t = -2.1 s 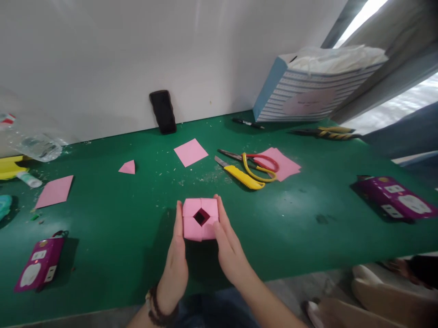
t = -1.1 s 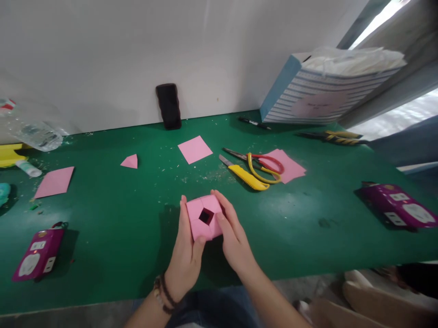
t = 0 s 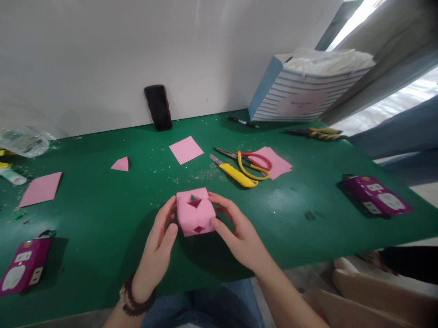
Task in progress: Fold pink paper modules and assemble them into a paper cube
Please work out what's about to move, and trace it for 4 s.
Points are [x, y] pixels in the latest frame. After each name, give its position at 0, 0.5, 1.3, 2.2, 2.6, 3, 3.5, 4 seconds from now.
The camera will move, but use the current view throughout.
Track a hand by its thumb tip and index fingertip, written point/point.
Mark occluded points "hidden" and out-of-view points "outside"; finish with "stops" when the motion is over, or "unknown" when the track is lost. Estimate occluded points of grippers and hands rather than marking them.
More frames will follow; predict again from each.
pink paper cube: [195, 212] [198, 217] [203, 220] [199, 225] [199, 218] [199, 224] [200, 226] [201, 217]
left hand: [175, 220]/[174, 199] [184, 223]/[173, 201] [197, 202]/[201, 206] [205, 205]/[200, 210] [192, 214]/[194, 220] [198, 220]/[197, 232] [200, 228]/[189, 245] [196, 226]/[189, 238]
right hand: [212, 217]/[207, 199] [215, 220]/[213, 202] [213, 217]/[209, 198] [212, 219]/[209, 194] [213, 205]/[205, 185] [215, 219]/[209, 210] [208, 242]/[210, 221] [210, 236]/[214, 209]

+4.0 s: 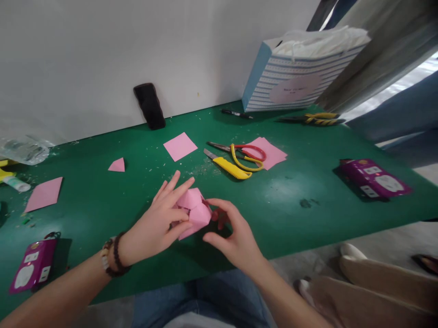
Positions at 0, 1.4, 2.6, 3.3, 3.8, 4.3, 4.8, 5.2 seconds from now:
pink paper cube: [194, 211] [186, 203] [176, 193] [183, 199] [185, 205] [184, 203] [181, 200] [173, 200]
left hand: [188, 220]/[182, 232] [185, 223]/[166, 218] [184, 217]/[180, 228] [182, 219]/[169, 223] [180, 219]/[178, 194] [176, 216]/[176, 192] [176, 212]/[171, 184] [156, 196]/[166, 180]
right hand: [201, 228]/[206, 203] [199, 203]/[195, 200] [183, 207]/[186, 214] [207, 190]/[202, 191] [192, 190]/[183, 186] [194, 216]/[186, 191] [193, 217]/[187, 177] [189, 216]/[186, 180]

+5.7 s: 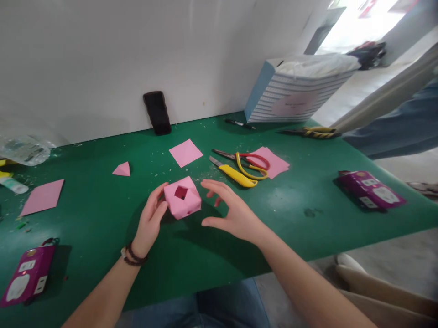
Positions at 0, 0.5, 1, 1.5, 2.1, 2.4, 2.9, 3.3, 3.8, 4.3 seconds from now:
pink paper cube: [182, 198] [184, 197] [182, 198] [186, 203] [186, 207] [187, 209] [186, 210] [187, 210] [185, 211] [185, 203]
left hand: [166, 200]/[166, 185] [180, 212]/[168, 182] [173, 206]/[168, 179] [183, 185]/[184, 187] [190, 183]/[186, 192] [194, 189]/[188, 197] [196, 192]/[188, 201] [195, 190]/[188, 203] [195, 192]/[189, 202] [144, 192]/[153, 176]
right hand: [201, 220]/[199, 185] [197, 218]/[185, 194] [193, 217]/[182, 186] [199, 188]/[186, 181] [199, 189]/[189, 182] [198, 192]/[188, 182] [197, 195]/[187, 185] [197, 196]/[189, 192] [197, 228]/[185, 181] [205, 185]/[202, 169]

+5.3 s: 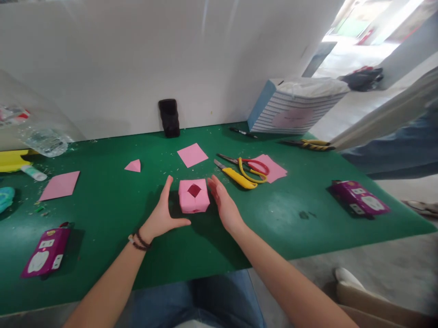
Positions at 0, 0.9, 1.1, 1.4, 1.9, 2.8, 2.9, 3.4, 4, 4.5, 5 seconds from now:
pink paper cube: [194, 196] [196, 209] [197, 205] [194, 203] [196, 207] [198, 221] [199, 222] [200, 224] stops
left hand: [191, 219]/[171, 175] [191, 223]/[182, 181] [192, 225]/[185, 182] [190, 223]/[184, 184] [190, 229]/[184, 184] [182, 203]/[191, 194] [186, 205]/[193, 197] [195, 211]/[197, 205] [197, 213]/[195, 207] [177, 203]/[182, 191] [174, 203]/[178, 187]
right hand: [216, 183]/[210, 174] [208, 219]/[209, 189] [208, 221]/[210, 188] [210, 210]/[208, 186] [208, 219]/[206, 195] [209, 248]/[210, 199] [211, 237]/[209, 197] [208, 212]/[196, 202] [207, 210]/[198, 205] [227, 202]/[218, 193] [217, 210]/[211, 193]

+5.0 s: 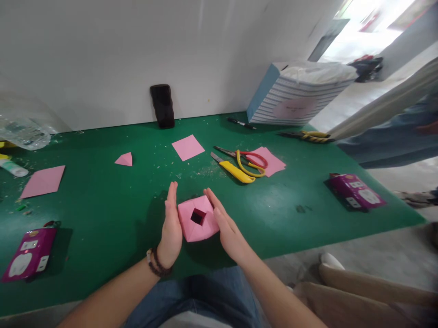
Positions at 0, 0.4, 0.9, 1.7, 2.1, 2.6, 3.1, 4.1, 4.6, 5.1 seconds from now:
pink paper cube: [198, 219] [199, 219] [199, 219] [200, 206] [201, 212] [201, 206] stops
left hand: [168, 200]/[172, 183] [177, 200]/[174, 182] [171, 214]/[182, 210] [174, 206]/[178, 198] [189, 214]/[185, 195] [189, 222]/[185, 195] [191, 224]/[181, 192] [183, 202]/[176, 180] [173, 193]/[179, 181] [175, 197]/[180, 185]
right hand: [213, 206]/[207, 189] [212, 209]/[206, 190] [221, 204]/[205, 199] [215, 210]/[212, 191] [216, 221]/[215, 191] [213, 209]/[212, 188] [215, 202]/[213, 184] [217, 164]/[210, 170] [212, 171]/[208, 187] [218, 175]/[206, 187]

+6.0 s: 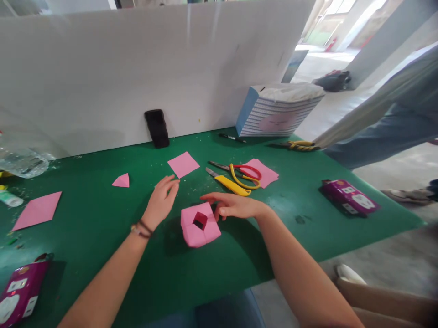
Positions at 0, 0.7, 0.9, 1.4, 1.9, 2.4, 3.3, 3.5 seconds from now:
square pink paper sheet: [183, 165] [194, 176] [199, 187] [207, 178] [206, 182] [204, 185] stops
small folded pink paper piece: [122, 181] [122, 181] [122, 181] [125, 181] [175, 182] [186, 186] stops
thin stack of pink paper squares: [38, 210] [38, 210] [38, 210] [38, 210] [38, 210] [38, 210] [134, 185] [144, 181]
left hand: [176, 186]/[180, 183] [181, 181]/[184, 179] [187, 187]/[191, 185] [129, 183]/[126, 174] [173, 183]/[178, 178] [189, 185]/[188, 174] [145, 192]/[146, 187] [157, 182]/[162, 182]
right hand: [216, 213]/[200, 200] [211, 185]/[210, 167] [209, 184]/[207, 181] [214, 181]/[215, 178] [214, 183]/[218, 165] [213, 184]/[213, 175] [207, 186]/[208, 176] [208, 183]/[207, 176]

